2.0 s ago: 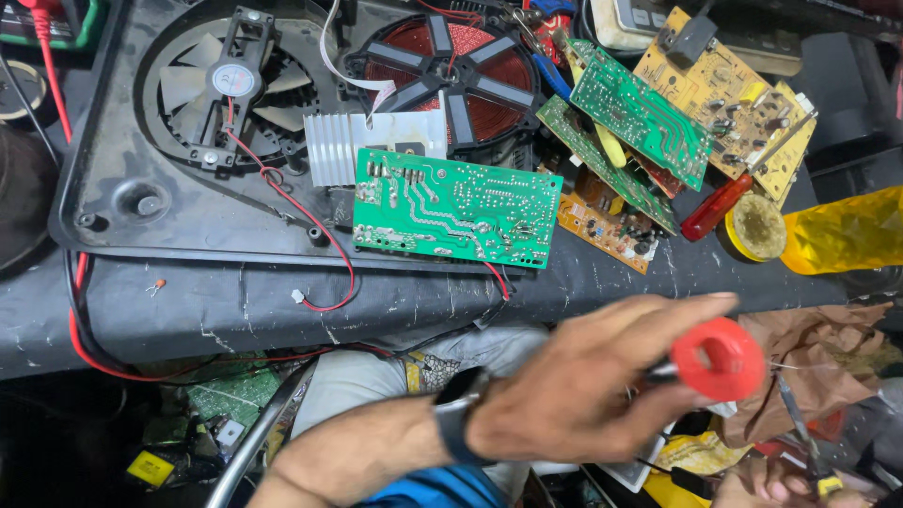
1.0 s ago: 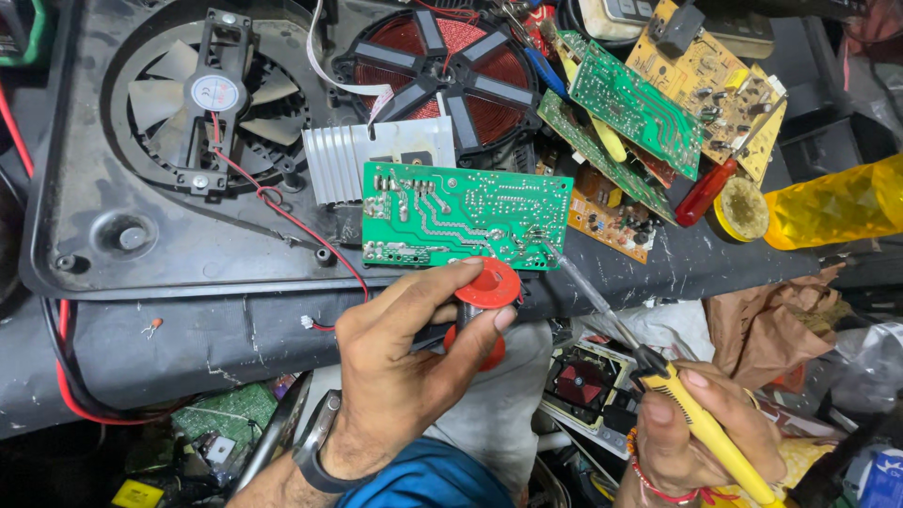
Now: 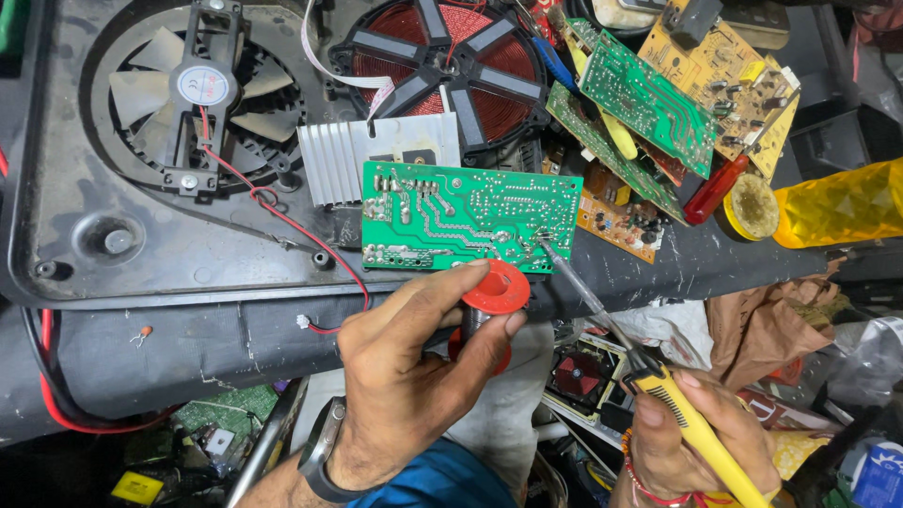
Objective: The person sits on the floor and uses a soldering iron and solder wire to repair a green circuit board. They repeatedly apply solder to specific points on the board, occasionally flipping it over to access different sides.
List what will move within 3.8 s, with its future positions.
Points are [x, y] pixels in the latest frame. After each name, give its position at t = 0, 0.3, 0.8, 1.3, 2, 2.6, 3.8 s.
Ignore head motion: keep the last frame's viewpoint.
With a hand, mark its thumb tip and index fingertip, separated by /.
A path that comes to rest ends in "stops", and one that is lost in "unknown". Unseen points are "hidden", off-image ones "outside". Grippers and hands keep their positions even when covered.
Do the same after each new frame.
red spool of solder wire: [488, 306] [490, 306] [493, 300] [482, 306] [496, 342] [716, 376] [734, 243]
yellow soldering iron: [655, 384] [632, 395] [617, 397] [620, 395] [710, 412] [822, 424] [802, 440]
green circuit board with silver heatsink: [470, 216] [470, 216] [470, 216] [470, 216] [470, 216] [470, 216] [497, 225]
left hand: [511, 321]/[479, 263] [512, 322]/[478, 259] [519, 317]/[482, 260] [509, 330]/[472, 267] [524, 381]/[499, 326] [736, 413]/[756, 375] [511, 250]/[513, 190]
right hand: [656, 393]/[696, 377] [616, 410]/[643, 408] [602, 403]/[649, 398] [612, 411]/[660, 402] [700, 456]/[746, 437] [772, 425]/[845, 458] [785, 438]/[826, 438]

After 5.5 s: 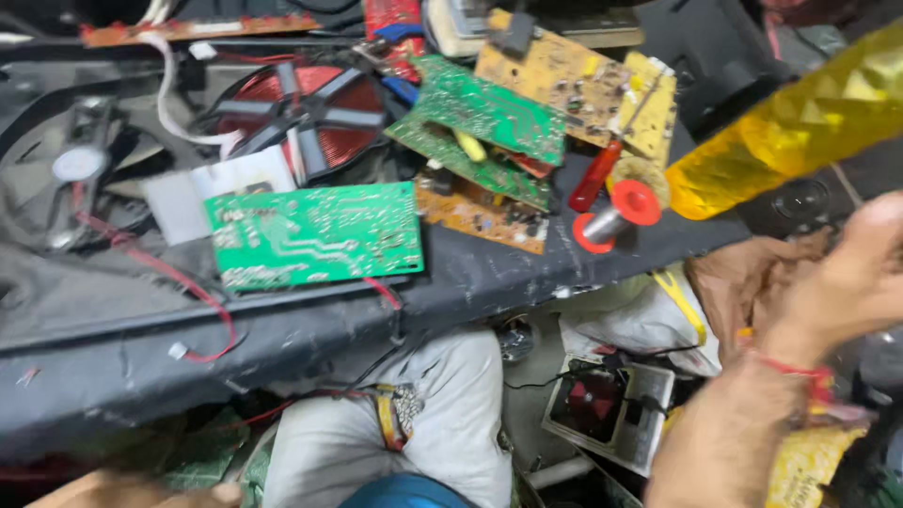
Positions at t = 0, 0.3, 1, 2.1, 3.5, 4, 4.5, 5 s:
yellow plastic bottle: [797, 124] [655, 242] outside hidden hidden hidden hidden hidden
left hand: [288, 426]/[245, 405] outside [341, 496]/[402, 507] [290, 286]/[290, 285] [337, 295]/[318, 183] [329, 296]/[314, 171] [328, 296]/[317, 174] [333, 299]/[319, 180]

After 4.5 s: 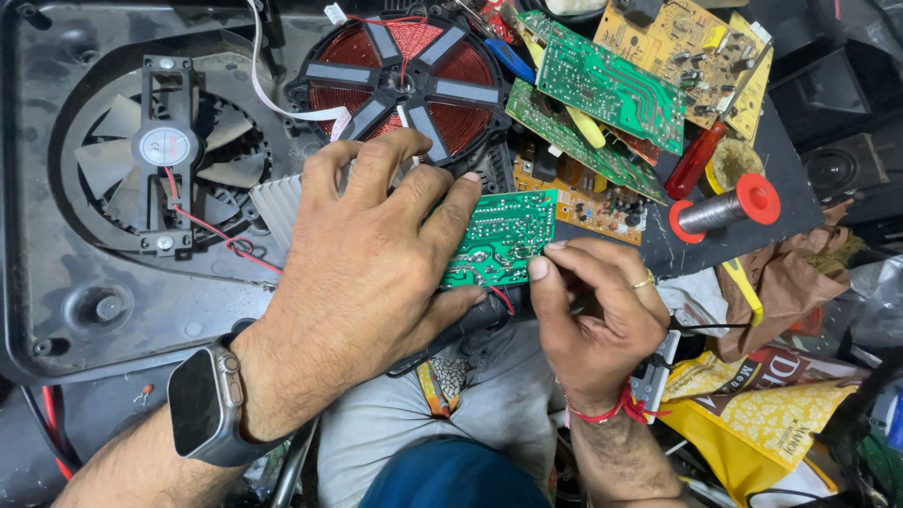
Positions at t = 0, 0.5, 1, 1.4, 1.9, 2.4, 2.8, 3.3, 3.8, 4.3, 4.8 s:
green circuit board with silver heatsink: [466, 243] [463, 243] [461, 238] [464, 240] [465, 236] [461, 235] [477, 243] [452, 239] stops
left hand: [466, 304]/[469, 176] [469, 306]/[468, 181] [474, 304]/[464, 175] [471, 306]/[465, 177] [468, 304]/[463, 173] [473, 303]/[461, 174] [505, 284]/[496, 199] [514, 268]/[514, 240] [513, 264]/[513, 240] [519, 283]/[525, 259] [550, 280]/[538, 244]
right hand: [542, 258]/[556, 250] [538, 256]/[547, 246] [534, 240]/[545, 240] [535, 250]/[545, 245] [533, 251]/[545, 242] [535, 245]/[547, 242] [540, 264]/[549, 238] [533, 270]/[547, 252] [529, 268]/[546, 254] [527, 273]/[547, 259] [526, 277]/[547, 261]

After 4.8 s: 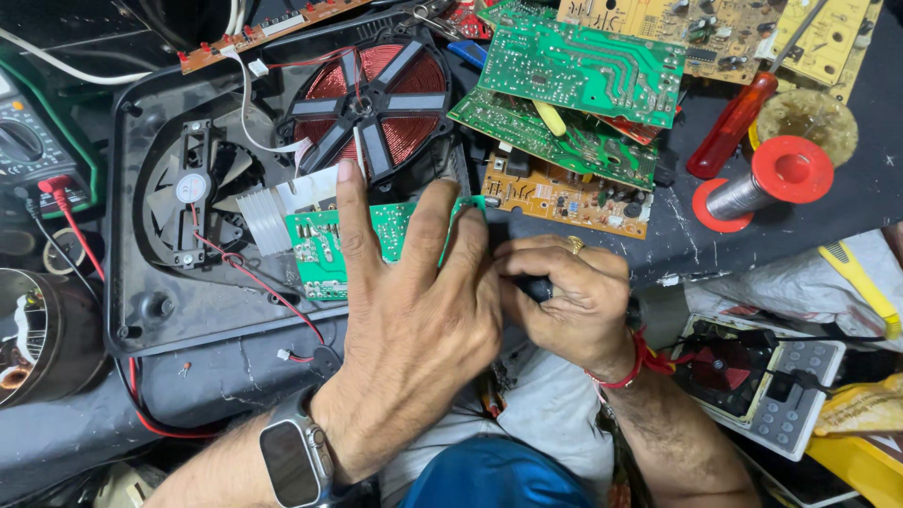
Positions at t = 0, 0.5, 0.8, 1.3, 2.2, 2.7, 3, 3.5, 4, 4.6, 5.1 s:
green circuit board with silver heatsink: [392, 247] [395, 246] [394, 246] [390, 247] [418, 255] [411, 256] [416, 256] [431, 253] [443, 249] [455, 244] [448, 235]
left hand: [486, 282]/[473, 245] [475, 279]/[474, 245] [469, 280]/[466, 239] [489, 279]/[484, 233] [434, 310]/[407, 182] [423, 305]/[388, 185] [424, 308]/[387, 187] [420, 317]/[387, 186] [412, 296]/[384, 187] [393, 270]/[383, 193] [391, 273]/[379, 220]
right hand: [497, 278]/[509, 261] [497, 277]/[506, 230] [483, 296]/[482, 179] [486, 287]/[484, 185] [478, 293]/[483, 187] [478, 281]/[493, 275] [475, 273]/[486, 264] [479, 271]/[487, 264] [487, 270]/[502, 264] [500, 266]/[514, 261] [486, 261]/[490, 252]

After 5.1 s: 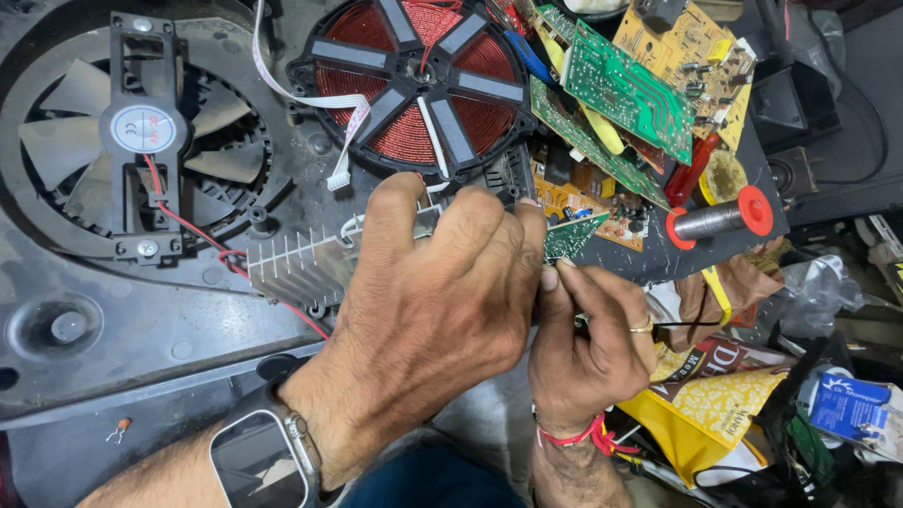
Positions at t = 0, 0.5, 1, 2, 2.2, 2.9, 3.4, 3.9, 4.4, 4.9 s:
green circuit board with silver heatsink: [553, 243] [527, 252] [520, 252] [521, 247] [518, 246] [517, 243] [525, 242] [533, 233] [546, 219] [555, 208]
left hand: [515, 280]/[513, 221] [506, 289]/[529, 190] [512, 325]/[529, 194] [543, 284]/[529, 197] [543, 272]/[518, 202] [543, 265]/[488, 237] [545, 269]/[497, 236] [543, 264]/[496, 220] [536, 256]/[505, 210] [535, 247]/[503, 209]
right hand: [550, 268]/[569, 261] [559, 273]/[578, 265] [560, 260]/[573, 242] [560, 254]/[576, 241] [559, 257]/[574, 240] [561, 254]/[579, 242] [565, 251]/[583, 239] [568, 251]/[580, 243] [570, 243]/[569, 233] [593, 239]/[573, 223]

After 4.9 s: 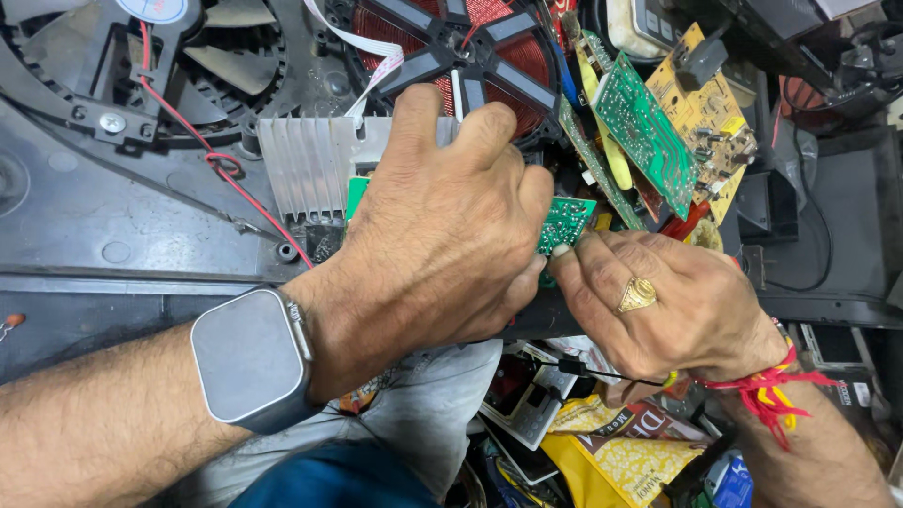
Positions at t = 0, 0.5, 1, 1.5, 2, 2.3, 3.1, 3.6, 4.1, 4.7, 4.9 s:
red spool of solder wire: [718, 287] [718, 287] [718, 287] [718, 287] [718, 287] [718, 287] [718, 287] [718, 287] [739, 307] [718, 448] [663, 492]
green circuit board with silver heatsink: [550, 223] [553, 220] [547, 220] [550, 219] [535, 237] [527, 238] [494, 241] [479, 231] [474, 239] stops
left hand: [520, 257]/[499, 208] [514, 253]/[496, 211] [520, 256]/[489, 206] [525, 254]/[496, 203] [527, 270]/[501, 222] [526, 280]/[501, 223] [533, 280]/[490, 228] [534, 267]/[554, 167] [556, 312]/[573, 294] [567, 480]/[586, 394] [561, 436]/[566, 379]
right hand: [579, 265]/[564, 242] [575, 255]/[566, 249] [583, 274]/[565, 244] [568, 242]/[566, 242] [559, 271]/[576, 272] [550, 276]/[554, 269] [576, 318]/[583, 303] [613, 379]/[617, 367] [637, 300]/[694, 313] [573, 370]/[632, 377] [525, 392]/[578, 392]

